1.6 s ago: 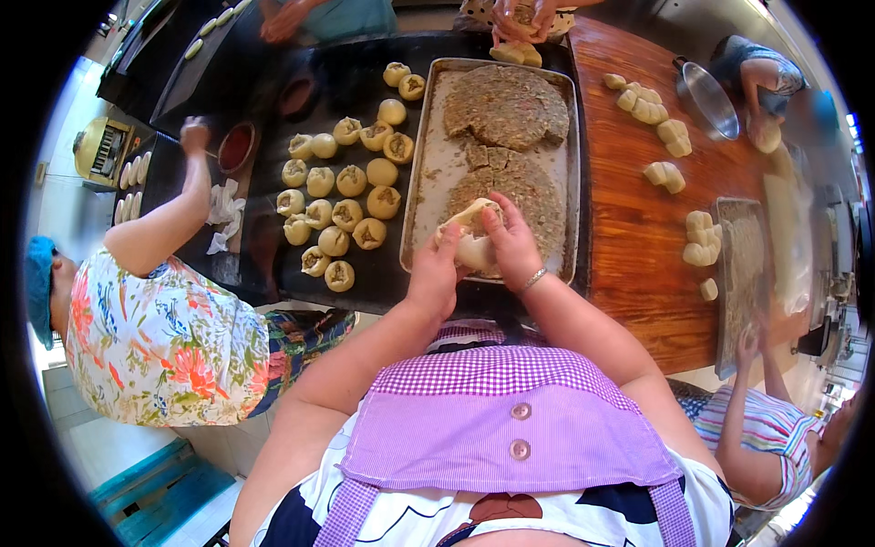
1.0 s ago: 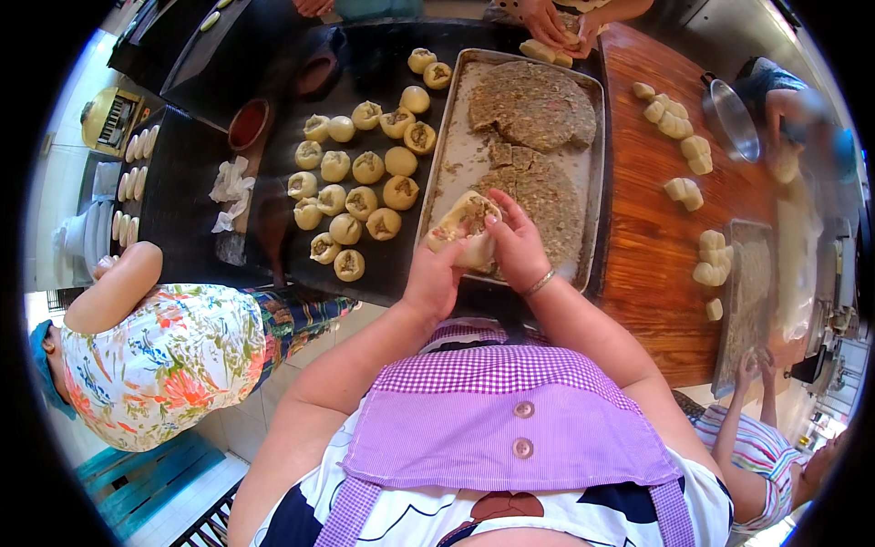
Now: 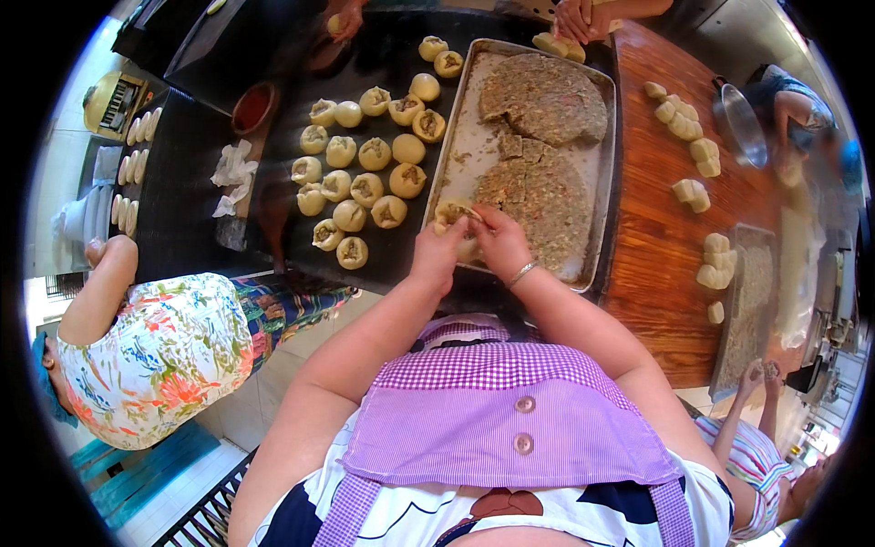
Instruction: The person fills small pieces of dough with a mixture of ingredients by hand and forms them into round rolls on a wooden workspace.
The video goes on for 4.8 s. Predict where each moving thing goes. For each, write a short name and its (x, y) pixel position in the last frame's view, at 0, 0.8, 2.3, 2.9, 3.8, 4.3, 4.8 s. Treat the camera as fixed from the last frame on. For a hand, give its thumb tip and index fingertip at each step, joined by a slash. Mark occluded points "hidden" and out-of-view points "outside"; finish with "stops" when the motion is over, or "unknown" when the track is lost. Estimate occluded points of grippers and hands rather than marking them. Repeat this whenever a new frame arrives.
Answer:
large dough wrapper: (458, 227) (450, 226) (471, 168) (460, 167) (462, 159) (449, 156) (460, 147)
left hand: (465, 222)/(462, 214) (450, 208)/(451, 208) (479, 149)/(482, 154) (463, 146)/(463, 143) (461, 149)/(459, 143) (454, 142)/(446, 136) (457, 141)/(445, 138)
right hand: (471, 224)/(472, 210) (460, 219)/(464, 209) (483, 131)/(478, 137) (470, 130)/(473, 138) (456, 133)/(458, 133) (467, 142)/(465, 145) (462, 147)/(467, 138)

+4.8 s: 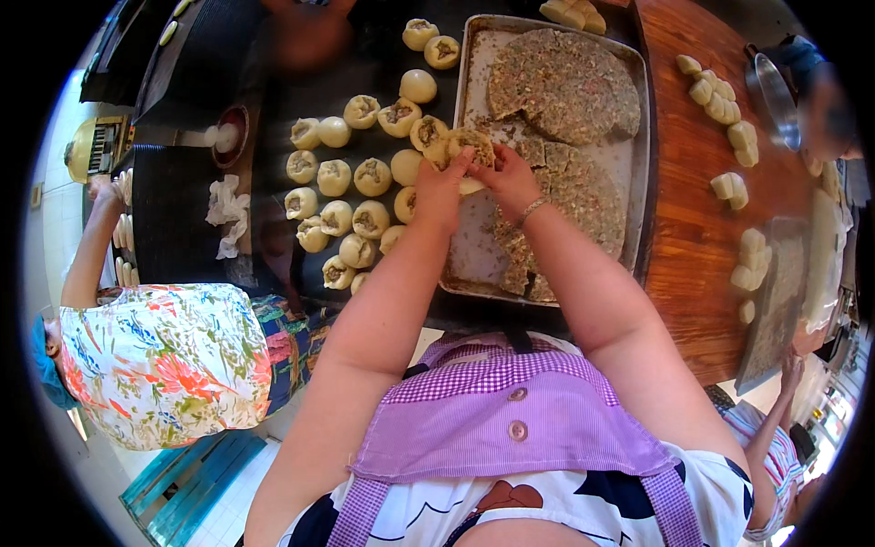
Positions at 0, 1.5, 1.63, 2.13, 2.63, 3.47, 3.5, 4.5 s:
large dough wrapper: (468, 159) (468, 157) (476, 152) (490, 148) (498, 142) (491, 154) (492, 155) (471, 187)
left hand: (464, 154)/(450, 148) (460, 139)/(448, 130) (480, 151)/(468, 128) (476, 163)/(465, 151) (485, 155)/(477, 142) (464, 144)/(481, 136) (466, 143)/(479, 135) (473, 169)/(483, 154)
right hand: (469, 161)/(476, 146) (495, 134)/(478, 159) (496, 133)/(474, 150) (509, 130)/(504, 132) (514, 125)/(505, 127) (503, 150)/(508, 140) (501, 154)/(509, 141) (470, 131)/(476, 143)

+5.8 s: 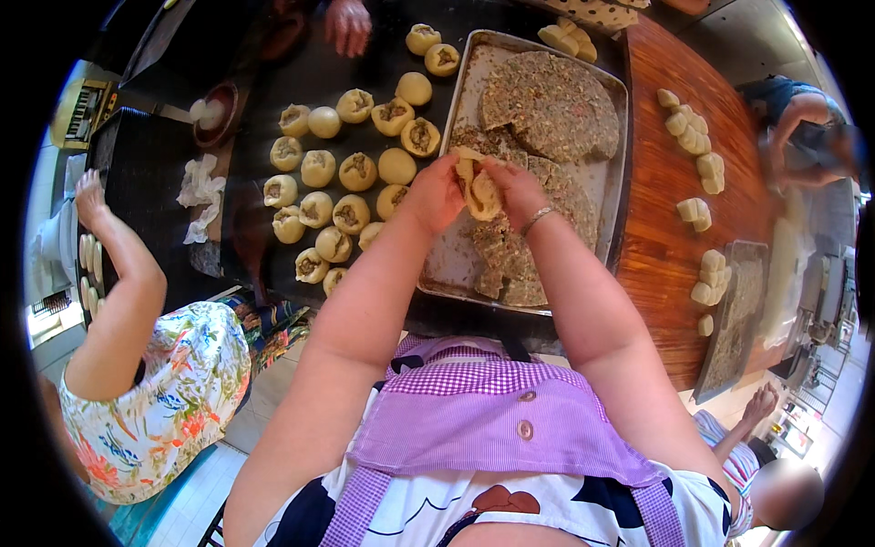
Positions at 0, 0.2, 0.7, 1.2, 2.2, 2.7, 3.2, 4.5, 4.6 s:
large dough wrapper: (479, 186) (490, 177) (491, 166) (487, 167) (500, 173) (504, 178) (508, 175) (510, 210) (517, 221)
left hand: (457, 152)/(476, 152) (472, 170)/(481, 165) (482, 144)/(482, 140) (472, 139)/(480, 142) (483, 169)/(478, 157) (488, 172)/(491, 171) (511, 202)/(498, 170) (468, 176)/(497, 177) (483, 187)/(510, 191)
right hand: (487, 159)/(481, 168) (515, 145)/(502, 153) (513, 148)/(498, 144) (505, 167)/(498, 143) (512, 151)/(512, 142) (519, 154)/(514, 141) (526, 152)/(522, 143) (548, 178)/(526, 166) (554, 184)/(529, 173)

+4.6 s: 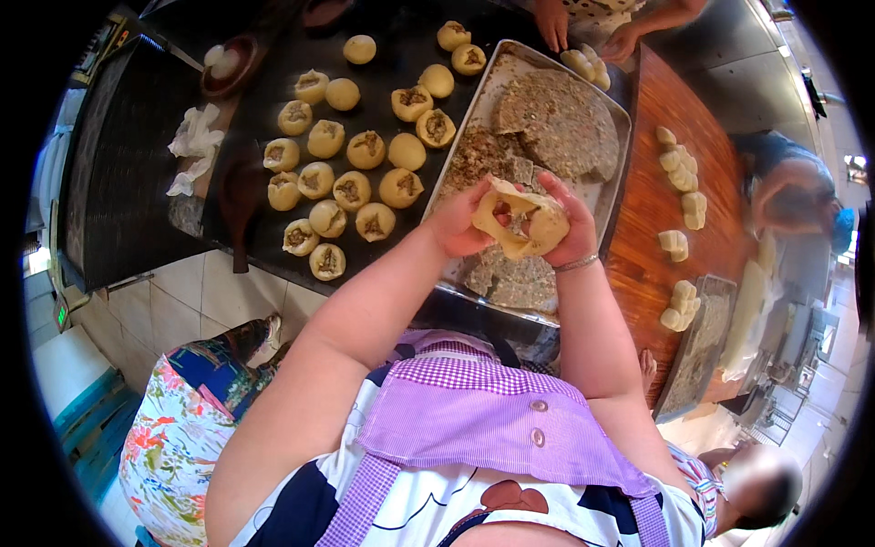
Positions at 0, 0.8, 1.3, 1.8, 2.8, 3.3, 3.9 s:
large dough wrapper: (520, 219) (521, 207) (531, 202) (541, 196) (536, 221) (535, 215) (549, 211)
left hand: (492, 182)/(517, 189) (518, 176)/(514, 158) (514, 179)/(521, 169) (510, 168)/(529, 179) (522, 198)/(526, 178) (506, 191)/(515, 191) (537, 207)/(548, 199)
right hand: (562, 189)/(539, 175) (541, 186)/(536, 173) (550, 179)/(542, 164) (570, 167)/(549, 157) (553, 190)/(545, 188) (557, 188)/(554, 186) (560, 187)/(569, 183)

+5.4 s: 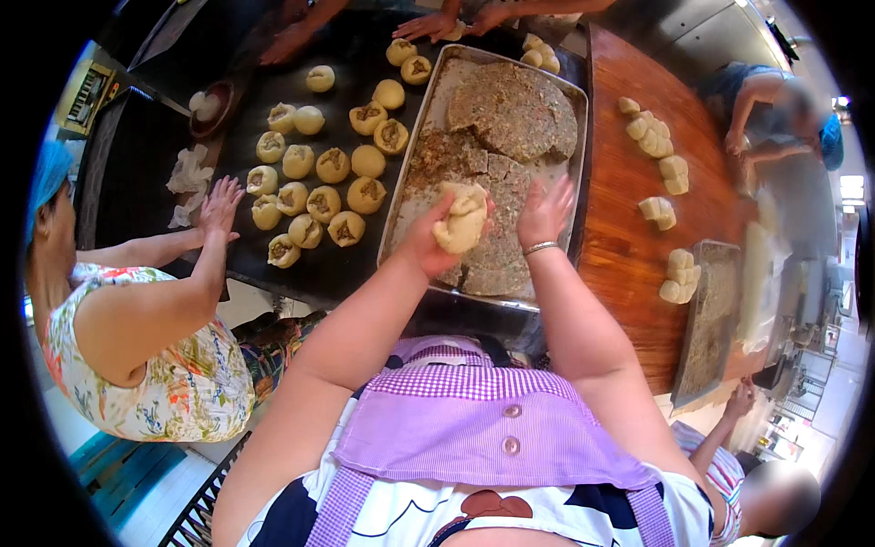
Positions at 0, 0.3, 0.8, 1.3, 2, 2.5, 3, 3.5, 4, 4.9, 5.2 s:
large dough wrapper: (461, 217) (449, 204) (490, 207) (493, 183) (676, 245) hidden hidden hidden hidden hidden hidden
filled dough ball: hidden hidden hidden (601, 330) (601, 330) (601, 330) (601, 330) (601, 330) (589, 317) (442, 300) (354, 300)
filled dough ball: hidden hidden hidden hidden (577, 370) (577, 370) (577, 370) (577, 370) (577, 370) (584, 368) (562, 313)
left hand: (449, 188)/(480, 189) (434, 183)/(458, 177) (443, 162)/(474, 168) (504, 258)/(509, 206) (408, 269)/(413, 239) (478, 235)/(475, 208) (477, 256)/(481, 219) (423, 263)/(418, 232) (536, 349)/(563, 311) (441, 273)/(444, 271) (351, 275)/(348, 277)
right hand: (535, 184)/(559, 175) (506, 198)/(531, 180) (506, 190)/(482, 183) (497, 193)/(474, 188) (701, 247)/(685, 227) (589, 207)/(582, 206) (485, 211)/(434, 210) (516, 255)/(481, 250) (572, 319)/(596, 304) (570, 377)/(589, 354) (550, 315)/(559, 298)

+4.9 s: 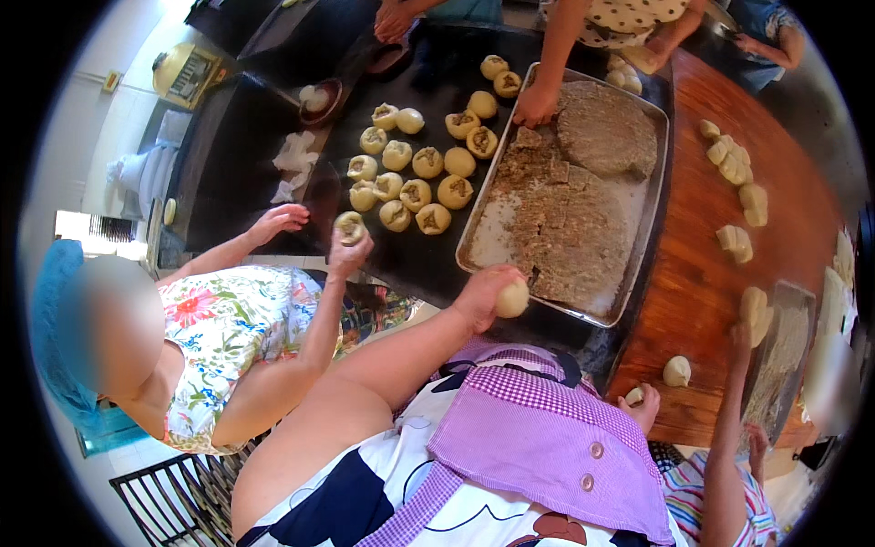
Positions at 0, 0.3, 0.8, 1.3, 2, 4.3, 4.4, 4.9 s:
filled dough ball: (510, 297) (437, 283) (384, 256) (369, 239) stops
filled dough ball: (636, 397) (623, 335) (440, 135) (424, 135) stops
plain dough piece: (729, 238) (729, 238) (729, 238) (729, 238) (729, 238) (642, 326) stops
left hand: (516, 273)/(520, 272) (438, 261)/(436, 262) (380, 247)/(378, 245) (357, 232)/(360, 230) (418, 235)/(399, 218) (537, 318)/(554, 302) (582, 342)/(609, 315) (628, 318)/(643, 292)
right hand: (621, 402)/(644, 384) (611, 334)/(625, 319) (431, 138)/(440, 123) (438, 158)/(433, 135) (657, 286)/(669, 278) (641, 325)/(668, 322) (645, 335)/(669, 338) (659, 331)/(676, 325)

